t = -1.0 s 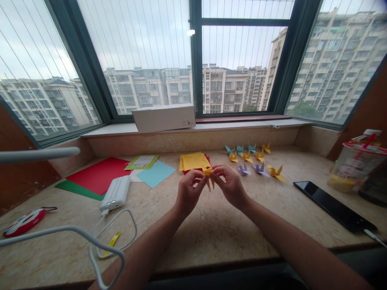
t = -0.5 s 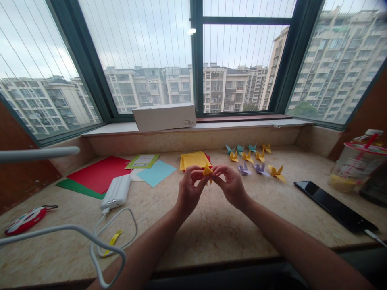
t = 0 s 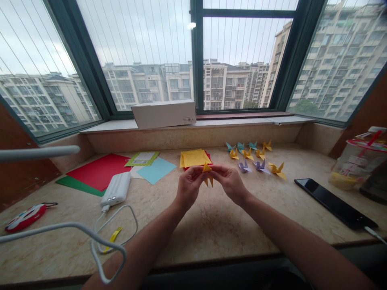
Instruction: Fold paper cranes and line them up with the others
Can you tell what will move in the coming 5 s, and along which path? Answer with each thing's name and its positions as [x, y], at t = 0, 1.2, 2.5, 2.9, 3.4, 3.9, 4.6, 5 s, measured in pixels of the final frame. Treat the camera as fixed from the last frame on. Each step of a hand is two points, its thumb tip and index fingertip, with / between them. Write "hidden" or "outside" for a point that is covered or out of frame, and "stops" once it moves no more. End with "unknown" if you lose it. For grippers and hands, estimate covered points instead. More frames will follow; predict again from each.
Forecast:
left hand: [210, 174]/[206, 170] [209, 174]/[208, 177] [212, 175]/[210, 179] [211, 174]/[211, 176] [209, 173]/[211, 174] [211, 173]/[209, 179] stops
right hand: [210, 173]/[208, 167] [211, 172]/[209, 174] [214, 175]/[213, 174] [214, 176]/[209, 174] [211, 173]/[211, 169] [212, 174]/[209, 168] [211, 173]/[211, 175] [211, 174]/[211, 176]

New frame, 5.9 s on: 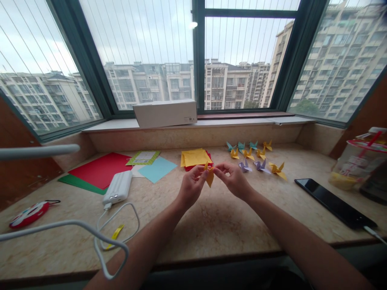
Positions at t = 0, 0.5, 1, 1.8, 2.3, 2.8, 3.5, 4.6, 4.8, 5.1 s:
yellow paper crane: [209, 175] [210, 170] [210, 174] [210, 170] [213, 168] [218, 172] [221, 169] [221, 169] [212, 160] [210, 162]
left hand: [210, 171]/[211, 170] [204, 167]/[204, 168] [209, 173]/[210, 175] [211, 174]/[205, 174] [210, 172]/[207, 172] [217, 177]/[212, 187] [218, 179]/[214, 186] [217, 178]/[214, 185] [210, 171]/[207, 178] [210, 172]/[208, 177]
right hand: [214, 169]/[213, 172] [219, 164]/[217, 167] [211, 176]/[208, 172] [219, 165]/[212, 169] [218, 165]/[216, 170] [222, 161]/[221, 160] [226, 158]/[227, 155] [226, 158]/[228, 156] [227, 156]/[226, 157] [218, 165]/[216, 163]

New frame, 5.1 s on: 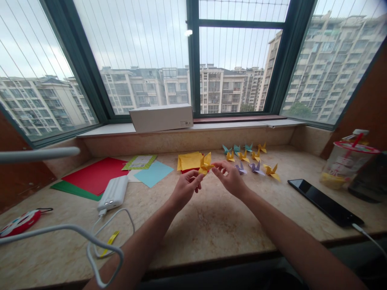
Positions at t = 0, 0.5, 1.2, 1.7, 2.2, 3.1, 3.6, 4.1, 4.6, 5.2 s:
yellow paper crane: [206, 165] [206, 171] [202, 184] [207, 194] [211, 163] [274, 155] [272, 155] [272, 156] [271, 156] [275, 152]
left hand: [205, 175]/[204, 180] [201, 172]/[198, 169] [204, 179]/[202, 176] [207, 186]/[207, 187] [192, 172]/[192, 173] [196, 176]/[194, 175] [196, 177]/[194, 176] [196, 177]/[194, 176] [196, 176]/[195, 176] [197, 177]/[197, 177]
right hand: [214, 169]/[212, 166] [213, 171]/[211, 173] [206, 183]/[205, 189] [208, 182]/[202, 178] [221, 160]/[220, 160] [281, 151]/[279, 152] [278, 152]/[277, 152] [279, 151]/[278, 151] [277, 151]/[275, 151] [271, 145]/[267, 144]

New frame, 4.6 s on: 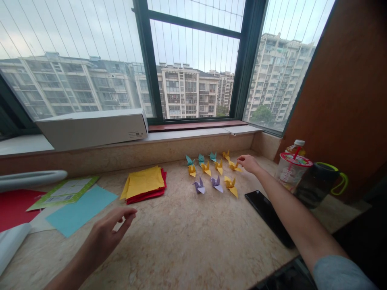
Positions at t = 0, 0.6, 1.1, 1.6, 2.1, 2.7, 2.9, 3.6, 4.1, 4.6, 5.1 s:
yellow paper sheet: [144, 181] [144, 181] [144, 181] [144, 181] [144, 182] [169, 185] [167, 186] [157, 207] [173, 187] [170, 183] [170, 185]
left hand: [134, 217]/[135, 215] [135, 219]/[138, 216] [133, 220]/[138, 221] [125, 211]/[133, 201] [127, 210]/[138, 196] [157, 243]/[166, 224] [132, 219]/[136, 203] [129, 218]/[136, 210] [129, 215]/[139, 201] [148, 199]/[148, 191] [145, 184]/[146, 178]
right hand: [238, 162]/[237, 161] [230, 159]/[227, 158] [138, 214]/[138, 216] [138, 227]/[135, 226] [138, 229]/[136, 229] [160, 196]/[161, 194] [161, 196]/[163, 191] [155, 203]/[160, 197] [178, 185]/[178, 176] [184, 182]/[177, 180] [182, 181]/[177, 179]

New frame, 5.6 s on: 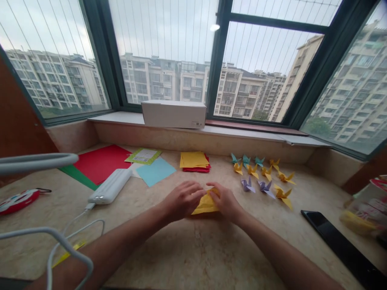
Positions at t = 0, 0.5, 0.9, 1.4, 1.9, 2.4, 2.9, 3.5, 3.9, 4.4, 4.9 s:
yellow paper sheet: [206, 202] [211, 204] [207, 190] [201, 195] [202, 195] [199, 194] [203, 187] [203, 200] [204, 193] [202, 197] [205, 197]
left hand: [199, 197]/[207, 196] [202, 208]/[209, 205] [193, 193]/[204, 190] [201, 213]/[205, 214] [197, 208]/[203, 209] [199, 209]/[200, 212] [202, 193]/[200, 201] [204, 191]/[204, 199] [203, 193]/[204, 194] [194, 199]/[201, 202] [198, 205]/[201, 210]
right hand: [212, 192]/[205, 185] [215, 199]/[212, 194] [218, 204]/[209, 200] [209, 211]/[207, 214] [210, 197]/[210, 200] [209, 207]/[206, 206] [199, 207]/[196, 209] [210, 194]/[209, 194] [214, 192]/[213, 191] [209, 210]/[205, 211] [211, 199]/[212, 204]

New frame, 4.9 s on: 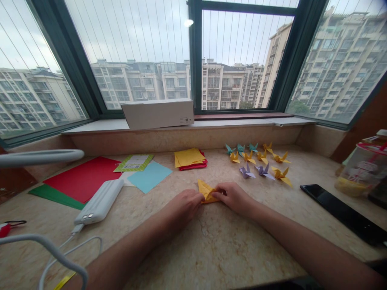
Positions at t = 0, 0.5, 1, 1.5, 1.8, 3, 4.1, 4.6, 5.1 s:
yellow paper sheet: [207, 193] [208, 193] [207, 194] [205, 182] [208, 186] [206, 193] [202, 191] [206, 190] [203, 191]
left hand: [201, 203]/[205, 207] [200, 207]/[211, 206] [201, 201]/[203, 204] [203, 190]/[200, 188] [203, 189]/[200, 187] [210, 196]/[210, 192] [202, 199]/[211, 186] [205, 194]/[209, 184] [201, 191]/[200, 175]
right hand: [213, 194]/[215, 199] [216, 191]/[217, 191] [213, 197]/[214, 194] [210, 189]/[211, 187] [213, 184]/[206, 182] [210, 199]/[202, 191] [204, 202]/[204, 177] [211, 196]/[206, 180] [214, 192]/[207, 188]

